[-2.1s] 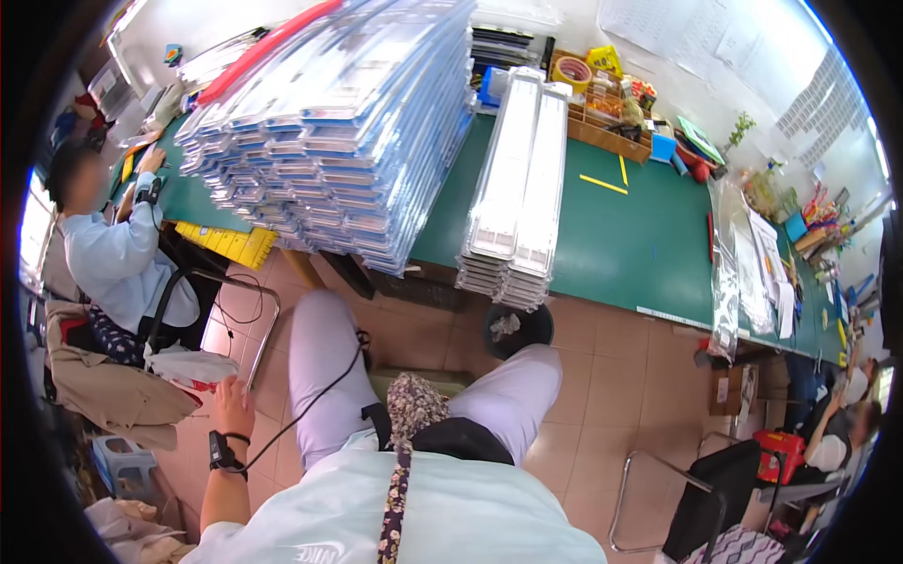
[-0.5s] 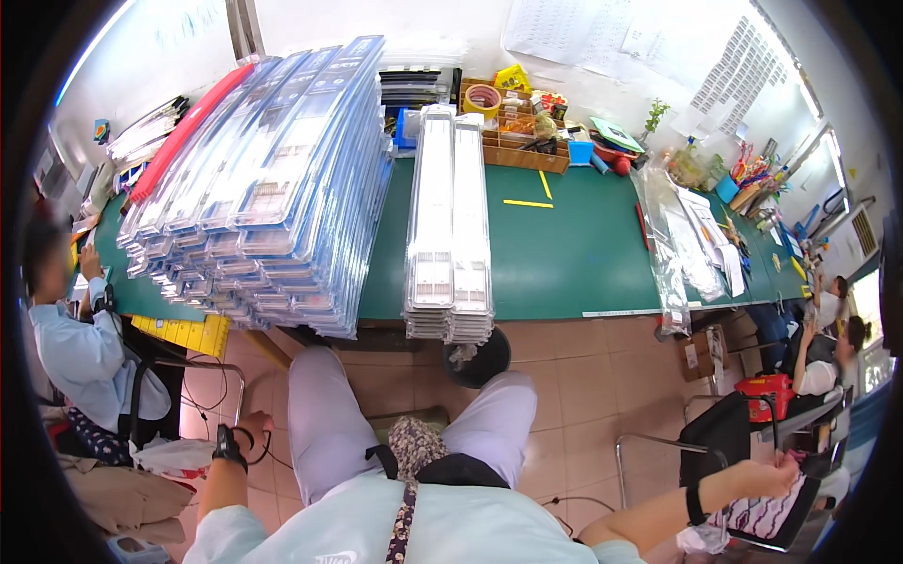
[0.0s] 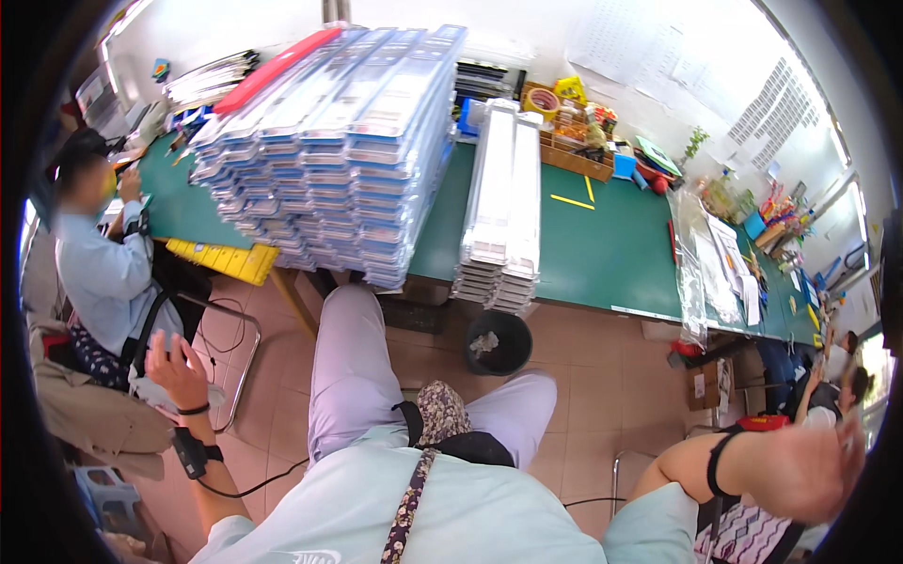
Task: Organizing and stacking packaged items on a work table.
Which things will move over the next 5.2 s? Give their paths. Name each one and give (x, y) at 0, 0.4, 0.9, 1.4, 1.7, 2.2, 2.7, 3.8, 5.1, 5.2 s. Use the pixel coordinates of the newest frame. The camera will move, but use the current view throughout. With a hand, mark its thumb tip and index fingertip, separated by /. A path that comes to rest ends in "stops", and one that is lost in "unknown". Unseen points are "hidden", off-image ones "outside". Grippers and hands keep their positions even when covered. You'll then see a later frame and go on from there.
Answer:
blue fishing hook package: (409, 85) (409, 85) (409, 85) (444, 94) (520, 110) (628, 167) (557, 155) (533, 199) (442, 224) (442, 225)
blue fishing hook package: hidden hidden hidden hidden (417, 102) (417, 102) (411, 125) (525, 209) (442, 230) (442, 231)
left hand: (175, 347)/(165, 347) (125, 246)/(102, 259) (412, 184)/(376, 107) (430, 191)/(417, 124) (411, 196)/(401, 140) (409, 189)/(401, 138) (395, 204)/(416, 188) (458, 416)/(474, 418) (451, 347)/(448, 300) (443, 341)/(432, 295)

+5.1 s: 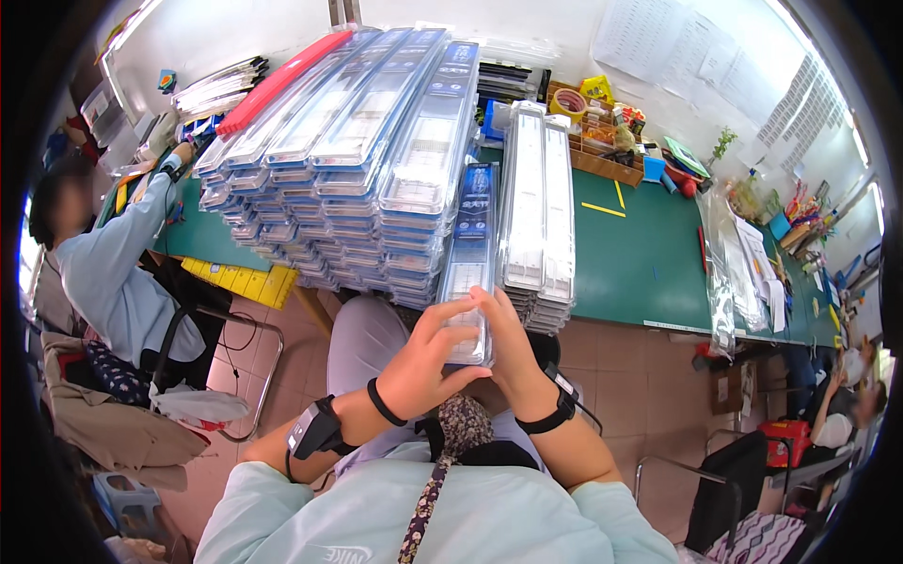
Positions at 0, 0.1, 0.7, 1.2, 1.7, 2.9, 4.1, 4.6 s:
stack of white clear-plastic packages: (539, 211) (539, 211) (539, 211) (539, 211) (543, 219) (592, 230) (603, 247) (578, 230)
blue fishing hook package: (473, 254) (472, 255) (467, 249) (485, 222) (485, 222) (485, 222) (485, 222) (494, 240)
blue fishing hook package: (473, 259) (472, 260) (466, 253) (485, 225) (485, 225) (485, 225) (485, 225) (494, 243)
left hand: (483, 380)/(481, 335) (475, 373)/(464, 329) (441, 321)/(443, 323) (482, 341)/(455, 303) (485, 235)/(516, 257) (564, 301)/(557, 300) (440, 325)/(424, 320) (485, 321)/(482, 323)
right hand: (480, 292)/(471, 286) (475, 297)/(465, 288) (496, 338)/(490, 348) (598, 295)/(584, 296) (585, 258)/(559, 261) (624, 316)/(604, 306) (666, 312)/(642, 305) (688, 334)/(681, 325)

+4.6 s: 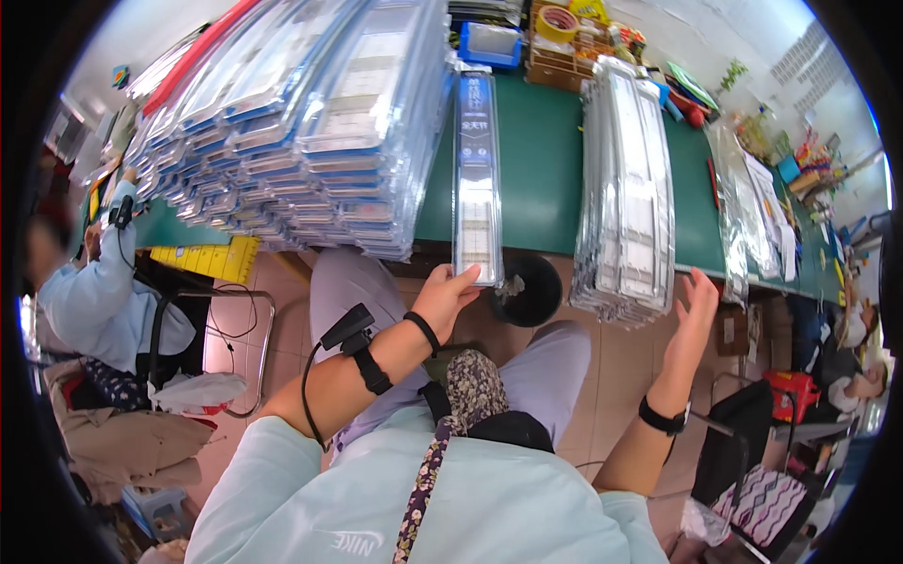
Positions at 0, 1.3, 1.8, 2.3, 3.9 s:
blue fishing hook package: (477, 172) (473, 107) stops
blue fishing hook package: (477, 176) (494, 168) hidden hidden hidden
bunch of blue fishing hook packages: (367, 68) (367, 68) (389, 67) (501, 152) (543, 152)
left hand: (474, 267)/(472, 268) (400, 272)/(353, 245) (408, 244)/(343, 176) (456, 277)/(457, 222) (486, 298)/(487, 250)
right hand: (708, 283)/(698, 270) (610, 230)/(587, 207) (407, 51)/(399, 72) (510, 288)/(514, 214) (561, 285)/(590, 216)

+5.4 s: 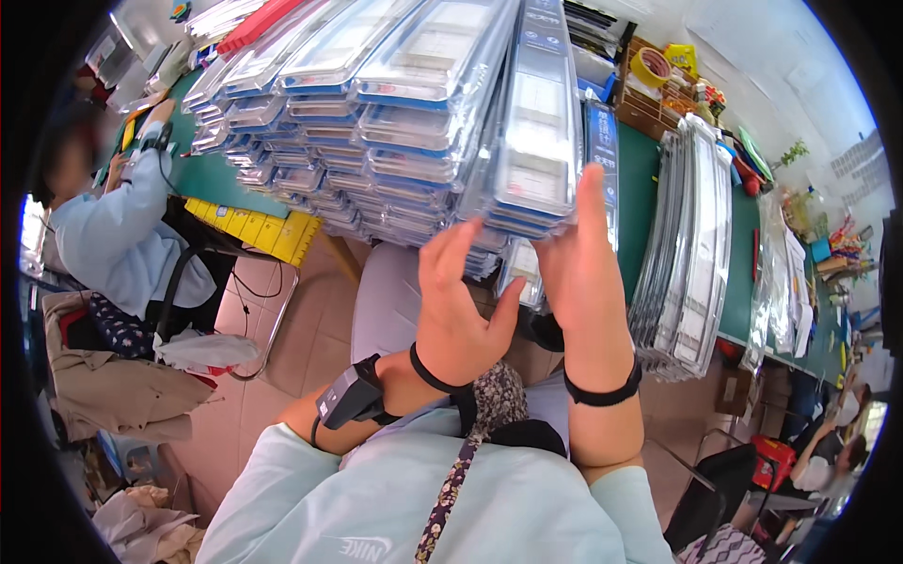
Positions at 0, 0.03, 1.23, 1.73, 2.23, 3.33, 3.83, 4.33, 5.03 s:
bunch of blue fishing hook packages: (540, 120) (547, 119) (668, 362) (673, 393) (687, 419) (570, 240) (552, 204) (552, 192) (572, 198)
left hand: (513, 281)/(473, 223) (518, 287)/(484, 226) (609, 461)/(641, 345) (595, 484)/(610, 353) (555, 492)/(585, 365) (542, 314)/(520, 271) (518, 326)/(481, 290) (516, 278)/(522, 274) (475, 295)/(441, 265)
right hand: (597, 179)/(558, 167) (601, 173)/(557, 161) (611, 477)/(607, 365) (612, 489)/(665, 384) (603, 497)/(677, 389) (565, 256)/(559, 229) (562, 213)/(573, 199) (545, 230)/(543, 226) (558, 251)/(560, 219)

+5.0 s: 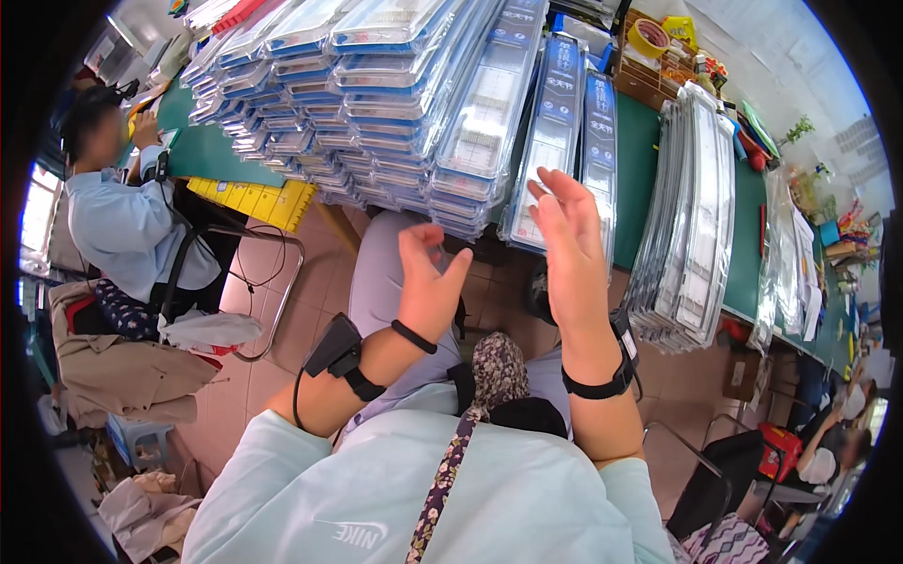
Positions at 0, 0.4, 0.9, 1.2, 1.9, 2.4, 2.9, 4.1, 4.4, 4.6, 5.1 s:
bunch of blue fishing hook packages: (494, 92) (494, 92) (500, 83) (525, 82) (603, 200) (661, 267) (669, 269) (696, 270) (695, 282) (686, 287) (686, 282)
left hand: (471, 256)/(437, 227) (471, 246)/(433, 191) (469, 248)/(433, 197) (487, 258)/(469, 197) (586, 294)/(551, 220) (610, 326)/(596, 261) (605, 336)/(580, 238) (626, 372)/(595, 255) (636, 416)/(608, 256) (631, 382)/(599, 251) (635, 357)/(615, 253)
right hand: (549, 200)/(553, 174) (528, 148)/(505, 160) (495, 153)/(497, 145) (539, 145)/(518, 143) (532, 384)/(572, 282) (648, 363)/(673, 281) (664, 399)/(701, 294) (699, 398)/(711, 303) (692, 410)/(717, 307) (682, 404)/(709, 302) (671, 401)/(705, 287)

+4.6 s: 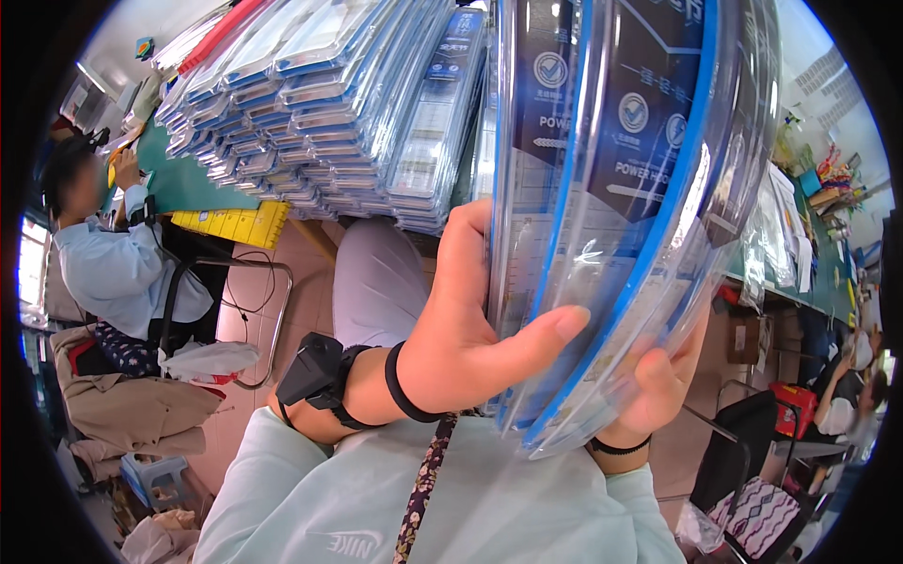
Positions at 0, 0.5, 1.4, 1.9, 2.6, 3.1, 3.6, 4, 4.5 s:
bunch of blue fishing hook packages: (621, 226) (623, 223) (531, 214) (455, 199) (490, 190) (502, 193) (496, 191) (533, 167) (504, 149)
blue fishing hook package: hidden hidden (595, 154) (632, 170) (594, 163) (591, 163) (579, 149) stops
left hand: (578, 329)/(527, 208) (583, 306)/(549, 210) (510, 230)/(512, 182) (448, 168)/(454, 151) (499, 200)/(488, 170) (504, 216)/(489, 181) (495, 195)/(498, 172) (499, 213)/(484, 178) (492, 219)/(467, 194)
right hand: (648, 351)/(669, 249) (634, 349)/(662, 235) (594, 244)/(590, 197) (654, 151)/(619, 158) (605, 160)/(592, 163) (598, 172)/(600, 159) (510, 179)/(512, 186) (554, 176)/(548, 163) (525, 139)/(534, 136)

